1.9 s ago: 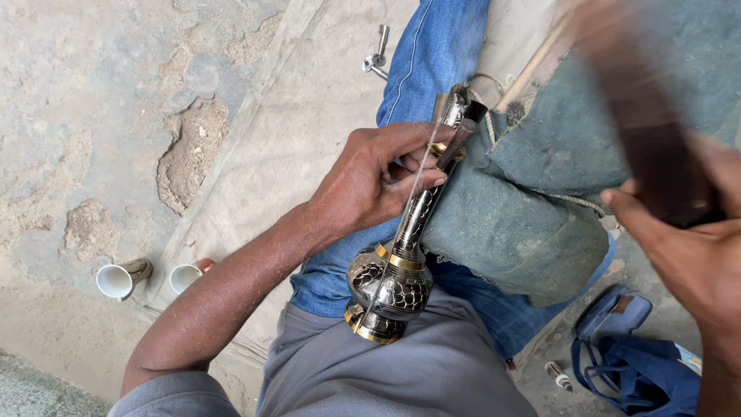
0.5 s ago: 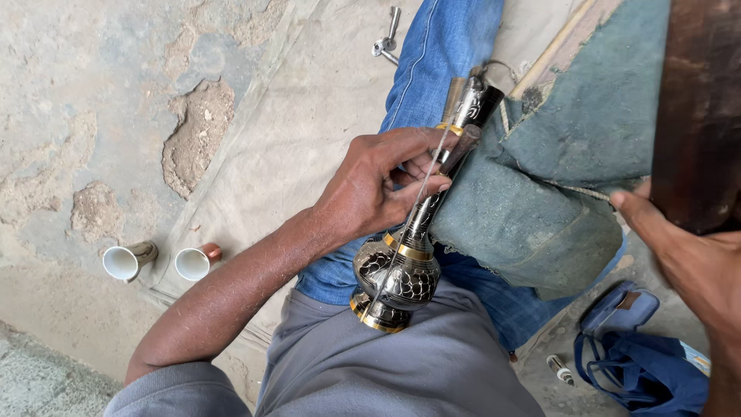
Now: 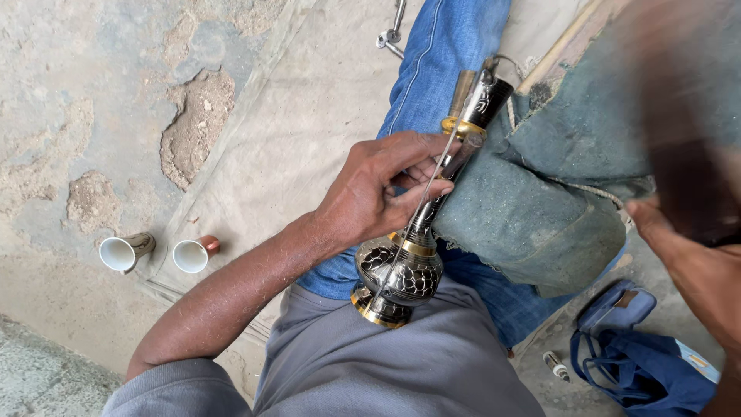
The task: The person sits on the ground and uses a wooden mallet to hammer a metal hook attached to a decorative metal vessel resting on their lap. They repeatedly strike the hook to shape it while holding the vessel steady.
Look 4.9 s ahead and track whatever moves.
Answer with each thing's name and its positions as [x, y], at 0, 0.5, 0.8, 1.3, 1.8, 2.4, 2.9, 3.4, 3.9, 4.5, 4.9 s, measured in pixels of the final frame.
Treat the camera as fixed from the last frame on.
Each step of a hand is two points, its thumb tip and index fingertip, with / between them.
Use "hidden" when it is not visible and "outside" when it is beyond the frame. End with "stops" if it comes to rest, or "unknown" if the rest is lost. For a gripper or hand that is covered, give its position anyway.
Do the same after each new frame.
engraved black and gold metal ewer: [416, 236] [416, 238] [417, 237] [416, 240] [416, 276] [407, 235] [405, 232] [407, 237] stops
dark wooden mallet stick: [685, 127] [718, 138] [704, 111] [580, 188] [595, 268] [547, 265] [561, 277] [552, 270] [586, 287] [534, 275] [509, 272]
small metal chisel: [460, 158] [440, 148] [441, 144] [451, 157] [601, 245] [473, 196] [497, 208] [507, 211] [506, 219] [499, 232] [480, 241]
left hand: [447, 192]/[455, 147] [440, 186]/[440, 144] [442, 186]/[441, 138] [440, 196]/[446, 151] [514, 207]/[560, 205] [431, 151]/[435, 161] [467, 190]/[485, 186] [480, 203]/[491, 197] [485, 204]/[497, 202] [485, 215]/[477, 219] [489, 229]/[475, 228]
right hand: [620, 199]/[635, 171] [640, 195]/[643, 183] [637, 212]/[677, 181] [629, 255]/[646, 193] [517, 285]/[548, 273] [491, 293]/[527, 278] [498, 295]/[539, 285] [497, 293]/[523, 285] [506, 289]/[525, 288] [504, 289]/[520, 289] [493, 279]/[512, 290]

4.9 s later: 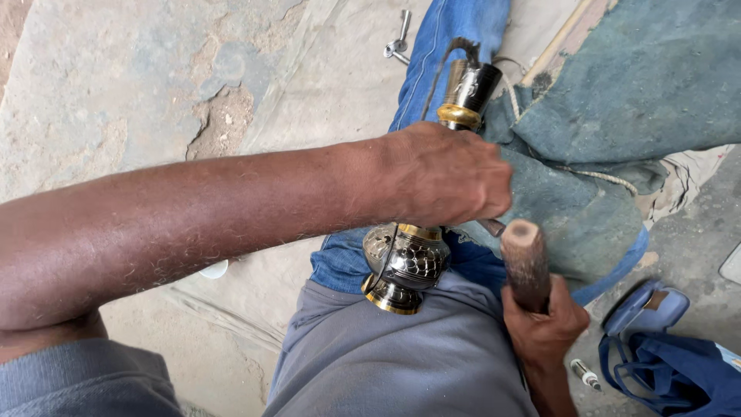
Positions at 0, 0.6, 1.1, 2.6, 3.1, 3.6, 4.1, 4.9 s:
dark wooden mallet stick: [527, 269] [578, 278] [575, 267] [615, 290] [660, 254] [570, 278] [616, 306] [570, 298]
small metal chisel: [491, 226] [529, 198] [521, 212] hidden [471, 168] [519, 195] [514, 214] [502, 235]
left hand: [499, 213]/[486, 215] [519, 182]/[509, 186] [516, 192]/[512, 199] [451, 79]/[468, 66] [466, 186]/[495, 146] [482, 204]/[535, 188] [471, 209]/[530, 206] [464, 218]/[512, 232]
right hand: [510, 277]/[531, 286] [504, 274]/[519, 273] [517, 276]/[546, 274] [530, 276]/[543, 282] [581, 263]/[622, 236] [525, 301]/[552, 295] [541, 299]/[560, 301] [538, 287]/[556, 291]

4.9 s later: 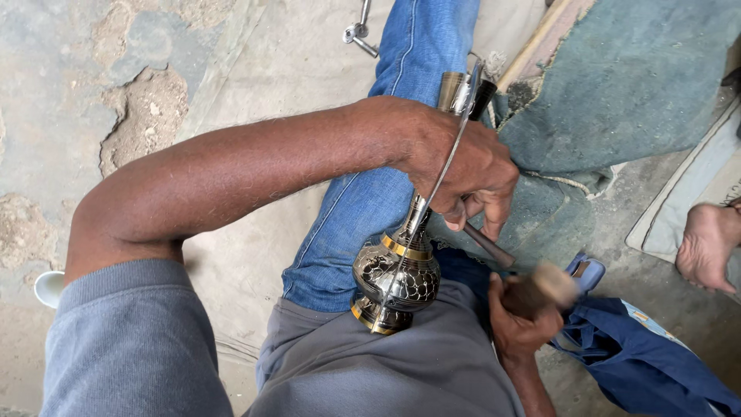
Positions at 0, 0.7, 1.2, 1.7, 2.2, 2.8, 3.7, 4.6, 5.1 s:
engraved black and gold metal ewer: [409, 240] [412, 240] [425, 252] [412, 233] [478, 265] [481, 258] [481, 255] [475, 253] [482, 255]
dark wooden mallet stick: [537, 292] [515, 327] [527, 313] hidden hidden hidden [613, 319] [664, 276] [711, 345]
small metal chisel: [485, 243] [367, 169] [444, 303] [547, 286] [460, 226] [540, 117] [594, 193] [593, 223] [609, 203]
left hand: [449, 228]/[493, 240] [358, 187]/[375, 194] [450, 321]/[456, 317] [544, 298]/[542, 290] [466, 233]/[472, 221] [511, 136]/[554, 114] [567, 215]/[602, 188] [559, 212]/[615, 208] [583, 220]/[627, 189]
right hand: [502, 277]/[518, 281] [509, 283]/[536, 269] [411, 329]/[423, 277] [415, 292]/[428, 256] [564, 281]/[577, 270] [558, 169]/[561, 153] [658, 339]/[664, 311] [605, 297]/[629, 298] [645, 323]/[706, 305]

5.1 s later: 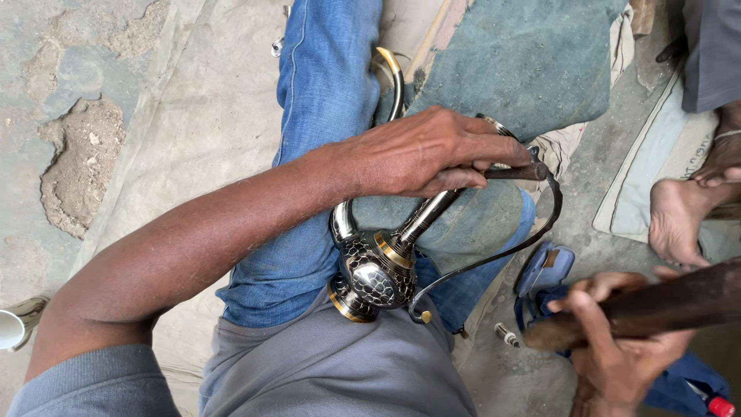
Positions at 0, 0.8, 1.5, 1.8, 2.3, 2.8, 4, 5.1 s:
engraved black and gold metal ewer: [398, 242] [402, 244] [401, 244] [402, 245] [402, 244] [399, 244] [429, 260] [426, 255]
dark wooden mallet stick: [643, 310] [690, 248] [646, 162] [646, 157] [718, 274] [573, 239] [570, 280] [691, 169]
small metal chisel: [512, 173] [519, 185] [493, 149] [489, 147] [503, 165] [325, 213] [537, 207] [527, 166]
left hand: [489, 193]/[527, 157] [486, 196]/[531, 165] [476, 177]/[494, 126] [474, 178]/[489, 126] [484, 186]/[505, 149] [341, 234]/[349, 197] [517, 216]/[540, 197] [508, 193]/[530, 154]
right hand: [582, 298]/[638, 270] [608, 272]/[648, 244] [661, 226]/[675, 213] [672, 252]/[671, 220] [651, 255]/[683, 202] [501, 260]/[523, 253] [495, 297]/[526, 278] [654, 240]/[671, 214]

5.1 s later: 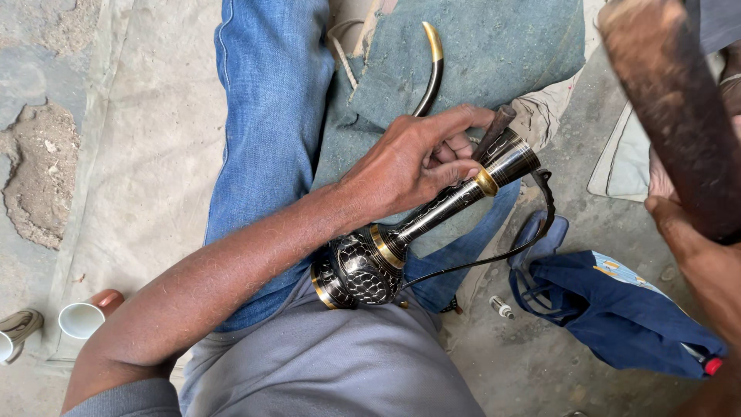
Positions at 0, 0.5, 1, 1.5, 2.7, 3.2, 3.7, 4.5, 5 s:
engraved black and gold metal ewer: [394, 240] [397, 245] [401, 247] [401, 242] [370, 238] [335, 217] [368, 234] [359, 235] [365, 243]
dark wooden mallet stick: [677, 122] [707, 90] [631, 152] [441, 284] hidden hidden hidden hidden [501, 198]
small metal chisel: [492, 134] [484, 137] [486, 144] [334, 170] outside [248, 200] [336, 209] [312, 144] [408, 193]
left hand: [474, 166]/[494, 120] [477, 176]/[488, 131] [477, 178]/[486, 134] [341, 176]/[343, 151] outside [279, 193]/[272, 185] [320, 224]/[341, 197] [333, 160]/[327, 137] [397, 211]/[418, 193]
right hand: [639, 204]/[657, 174] [629, 175]/[643, 131] [629, 203]/[656, 151] [451, 268]/[464, 247] [392, 270]/[388, 232] [369, 243]/[356, 222] [477, 216]/[481, 205] [472, 154]/[454, 135] [517, 174]/[582, 159]

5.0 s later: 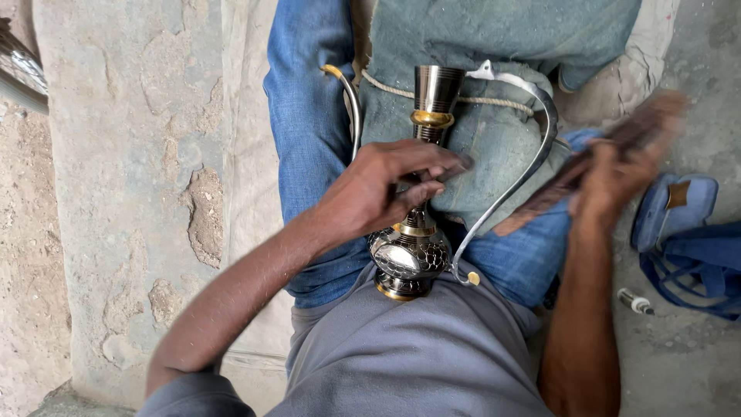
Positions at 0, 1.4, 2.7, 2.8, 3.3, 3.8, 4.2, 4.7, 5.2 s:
engraved black and gold metal ewer: [412, 222] [412, 223] [434, 214] [443, 213] [453, 203] [449, 225] [447, 199] [450, 208] [454, 204]
dark wooden mallet stick: [591, 162] [616, 241] [552, 239] [625, 236] [590, 232] [551, 225] [689, 202] [630, 173] [607, 102]
small metal chisel: [446, 169] [470, 199] [363, 225] [365, 237] [364, 220] [336, 196] [509, 135] [530, 162] [474, 132]
left hand: [439, 189]/[454, 167] [456, 207]/[493, 186] [375, 238]/[371, 221] [374, 252]/[372, 236] [380, 236]/[376, 223] [363, 219]/[360, 208] [497, 158]/[518, 116] [491, 161]/[546, 140] [472, 161]/[479, 114]
right hand: [605, 130]/[697, 88] [547, 271]/[564, 271] [491, 280]/[507, 267] [517, 282]/[539, 266] [500, 272]/[518, 261] [509, 271]/[523, 259] [571, 253]/[604, 226] [604, 215]/[626, 199] [670, 154]/[675, 104]

